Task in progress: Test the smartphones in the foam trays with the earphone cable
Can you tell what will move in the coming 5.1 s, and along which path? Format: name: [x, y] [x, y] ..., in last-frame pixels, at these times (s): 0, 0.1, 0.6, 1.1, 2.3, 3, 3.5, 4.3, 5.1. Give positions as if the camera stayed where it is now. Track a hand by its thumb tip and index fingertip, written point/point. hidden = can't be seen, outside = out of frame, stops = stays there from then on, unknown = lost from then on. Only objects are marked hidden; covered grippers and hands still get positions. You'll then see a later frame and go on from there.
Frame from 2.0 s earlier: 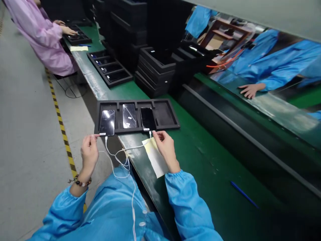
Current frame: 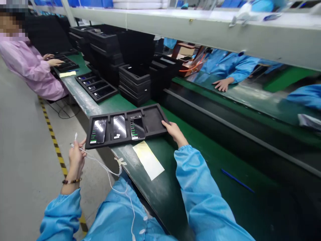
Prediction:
black foam tray with three phones: [128, 127] [134, 128] [188, 186] [190, 188] stops
white charging cables: [98, 161] [99, 159] [127, 150] [133, 132] [129, 140] stops
white earphone cable: [133, 214] [133, 214] [133, 214] [133, 214] [133, 214] outside outside [160, 239] [160, 239]
black smartphone: [137, 127] [143, 130] [201, 203] [200, 203] [205, 204] [205, 204] [202, 202] [199, 207] [199, 208]
left hand: [78, 137]/[81, 147] [81, 138]/[83, 147] [139, 140]/[133, 149] [146, 125]/[145, 131] [155, 156]/[150, 160] [197, 232]/[183, 234] [197, 231]/[183, 234] [165, 169]/[162, 156] [164, 164]/[160, 146]
right hand: [161, 120]/[162, 125] [173, 123]/[171, 127] outside outside/[245, 238] [218, 219]/[211, 203] [215, 221]/[210, 205] [214, 186]/[204, 176] [217, 189]/[206, 182] [219, 190]/[206, 181]

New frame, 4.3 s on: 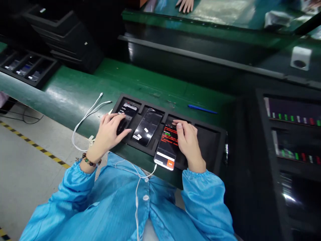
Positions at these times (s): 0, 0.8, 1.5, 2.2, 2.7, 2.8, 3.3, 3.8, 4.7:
white charging cables: [84, 119] [84, 119] [86, 113] stops
stack of black foam trays: [65, 37] [65, 37] [65, 37] [65, 37] [68, 46] [70, 43] [71, 45] [65, 46] [60, 43]
left hand: [130, 130]/[126, 119] [129, 125]/[123, 110] [88, 112]/[84, 111] [71, 143]/[70, 143] [71, 48]/[59, 30] [70, 43]/[61, 29] [70, 50]/[62, 32] [67, 58]/[61, 45] [70, 57]/[59, 46]
right hand: [178, 125]/[172, 123] [180, 125]/[171, 123] [180, 126]/[173, 125] [181, 126]/[174, 126] [188, 124]/[179, 124] [188, 124]/[179, 124] [185, 124]/[178, 124] [185, 122]/[175, 124] [184, 122]/[174, 125]

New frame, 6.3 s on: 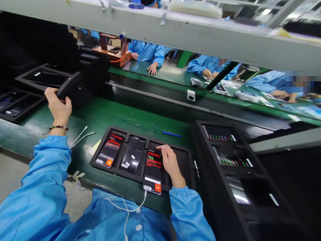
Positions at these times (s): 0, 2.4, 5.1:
stack of black foam trays: [53, 84] [60, 85] hidden
right hand: [162, 147]/[155, 150] [154, 170]/[157, 157] [150, 166]/[148, 157]

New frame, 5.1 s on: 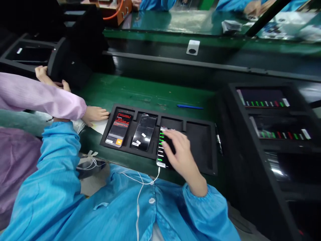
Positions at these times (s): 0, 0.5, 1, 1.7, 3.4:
white earphone cable: [139, 197] [139, 197] [139, 197] [152, 206] [109, 193]
black smartphone: [165, 147] [165, 147] [165, 147] [171, 148] [132, 138]
right hand: [163, 144]/[160, 135] [189, 145]/[187, 139] [181, 136]/[177, 127] [177, 132]/[170, 124] [92, 140]/[89, 141]

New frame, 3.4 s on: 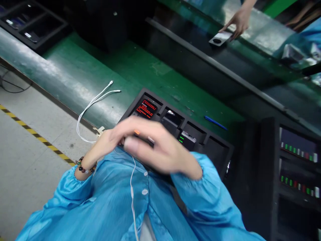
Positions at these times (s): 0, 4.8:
right hand: [132, 122]/[119, 120] [232, 171]/[217, 163]

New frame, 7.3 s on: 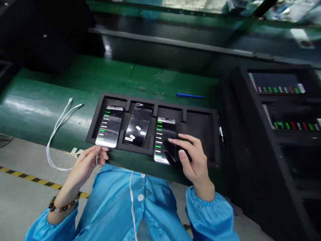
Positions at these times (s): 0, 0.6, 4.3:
white earphone cable: [131, 189] [124, 191] [124, 191]
black foam tray with four phones: [5, 74] [5, 74] outside
left hand: [104, 147]/[108, 150] [105, 141]/[104, 128] [65, 119]/[57, 118]
right hand: [178, 149]/[170, 141] [180, 152]/[171, 143] [187, 108]/[182, 109]

